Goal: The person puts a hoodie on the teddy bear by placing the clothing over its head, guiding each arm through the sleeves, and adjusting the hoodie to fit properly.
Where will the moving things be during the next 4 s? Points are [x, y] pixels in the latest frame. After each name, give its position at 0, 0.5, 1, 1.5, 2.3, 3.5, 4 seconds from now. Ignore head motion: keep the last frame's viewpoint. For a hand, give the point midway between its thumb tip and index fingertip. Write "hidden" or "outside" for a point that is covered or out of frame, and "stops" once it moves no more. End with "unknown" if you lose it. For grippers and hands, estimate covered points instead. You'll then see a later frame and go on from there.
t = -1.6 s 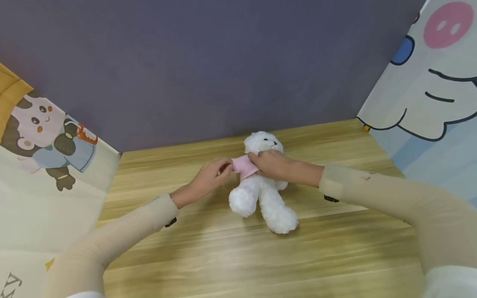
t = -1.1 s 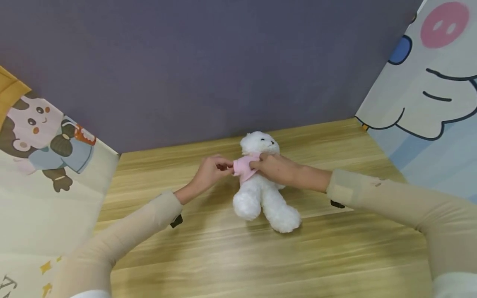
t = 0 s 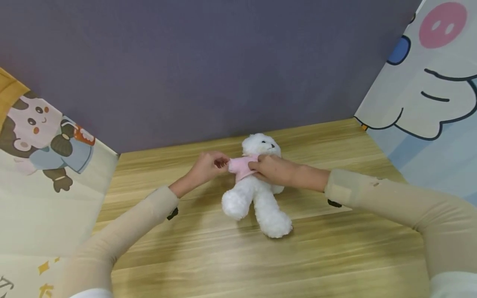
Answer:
white teddy bear: [256, 182] [256, 183] [253, 184] [252, 185] [237, 180] [233, 183] [232, 186]
pink hoodie: [245, 168] [244, 169] [242, 168] [239, 170] [233, 171] [242, 168] [243, 172]
left hand: [231, 165] [230, 163] [230, 167] [223, 166] [207, 177] [250, 171] [248, 169]
right hand: [256, 175] [254, 178] [245, 177] [244, 178] [246, 165] [252, 164] [248, 171]

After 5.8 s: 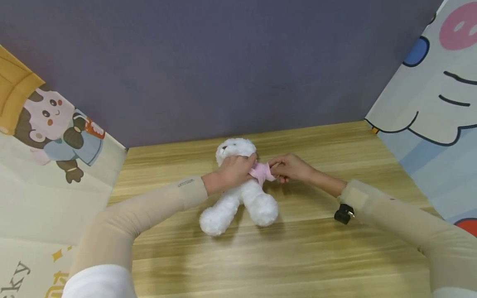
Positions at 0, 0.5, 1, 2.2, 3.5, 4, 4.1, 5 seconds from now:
white teddy bear: [241, 186] [242, 186] [241, 188] [245, 190] [253, 187] stops
pink hoodie: [260, 173] [259, 171] [262, 173] [260, 172] [251, 177] stops
left hand: [256, 169] [258, 172] [258, 176] [256, 177] [239, 175] [237, 169] [235, 166] [232, 179]
right hand: [271, 170] [270, 167] [275, 165] [277, 161] [266, 173] [269, 170] [270, 166] [278, 179]

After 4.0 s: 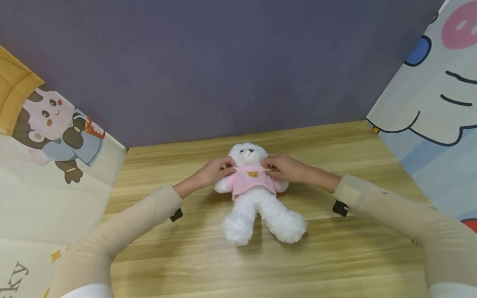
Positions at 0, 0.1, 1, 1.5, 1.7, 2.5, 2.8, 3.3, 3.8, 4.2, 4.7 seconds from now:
left hand: [236, 171] [234, 168] [230, 181] [241, 191] [239, 199] [236, 186] [236, 187] [237, 183] [237, 175] [235, 175] [238, 167]
right hand: [268, 172] [269, 169] [277, 182] [262, 190] [263, 198] [262, 178] [262, 178] [263, 176] [264, 173] [263, 171] [269, 164]

